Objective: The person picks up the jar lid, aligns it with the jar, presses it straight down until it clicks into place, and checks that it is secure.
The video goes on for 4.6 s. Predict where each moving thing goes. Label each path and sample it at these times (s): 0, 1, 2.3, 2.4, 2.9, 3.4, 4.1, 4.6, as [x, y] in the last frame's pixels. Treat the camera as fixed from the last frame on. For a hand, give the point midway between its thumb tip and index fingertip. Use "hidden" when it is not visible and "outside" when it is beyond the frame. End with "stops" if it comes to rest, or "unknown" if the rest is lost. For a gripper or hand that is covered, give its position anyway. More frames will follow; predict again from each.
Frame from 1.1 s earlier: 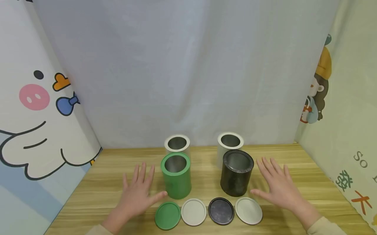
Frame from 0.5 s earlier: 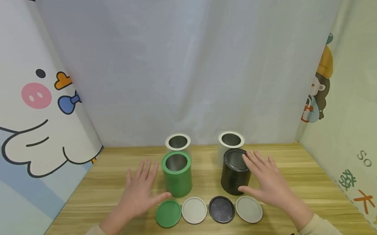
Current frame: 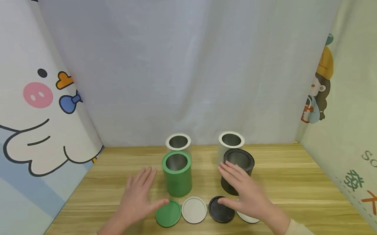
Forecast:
left hand: [161, 180] [166, 194] [167, 205] stops
right hand: [213, 180] [185, 197] [173, 206] stops

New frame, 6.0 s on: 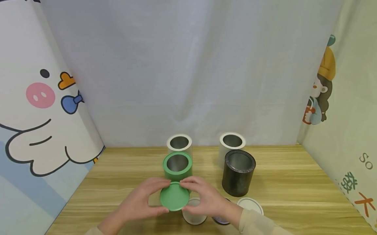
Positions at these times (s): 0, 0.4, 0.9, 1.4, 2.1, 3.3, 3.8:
green round lid: [174, 196] [176, 191] [178, 181] [179, 171] [177, 162] stops
left hand: [170, 192] [171, 187] [173, 179] [174, 169] [172, 161] [172, 160] [169, 158]
right hand: [180, 191] [181, 186] [184, 177] [186, 168] [183, 159] stops

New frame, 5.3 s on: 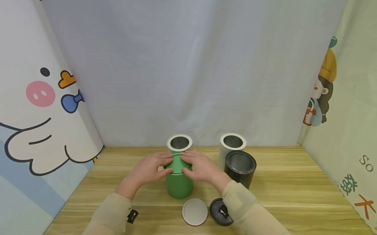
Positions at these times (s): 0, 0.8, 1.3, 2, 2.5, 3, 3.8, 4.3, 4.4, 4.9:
left hand: [172, 161] [172, 162] [172, 162] [172, 163] [173, 163] [172, 162] [175, 162] [181, 174] [181, 175] [186, 179]
right hand: [180, 160] [179, 160] [179, 161] [178, 163] [179, 163] [178, 161] [183, 164] [191, 173] [192, 174] [197, 179]

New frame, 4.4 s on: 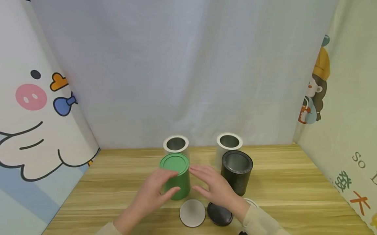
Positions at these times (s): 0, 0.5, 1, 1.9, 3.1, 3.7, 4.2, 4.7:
white round lid: [193, 213] [193, 213] [193, 213] [193, 213] [193, 213] [193, 212] [197, 205] [200, 197]
left hand: [178, 177] [182, 181] [190, 189] [192, 207] [187, 208] [188, 206] [190, 200] [192, 193]
right hand: [189, 175] [194, 180] [200, 185] [198, 203] [194, 207] [195, 205] [199, 199] [202, 192]

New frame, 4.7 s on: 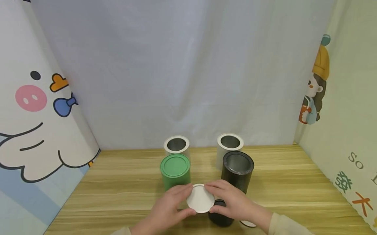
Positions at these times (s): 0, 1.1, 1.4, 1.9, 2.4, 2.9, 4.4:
white round lid: [200, 198] [193, 176] [187, 169] [181, 158] [179, 150] [177, 143] [176, 143]
left hand: [192, 194] [185, 173] [179, 167] [174, 158] [173, 150] [171, 144] [171, 143]
right hand: [203, 193] [199, 173] [194, 166] [189, 157] [187, 148] [184, 142] [182, 141]

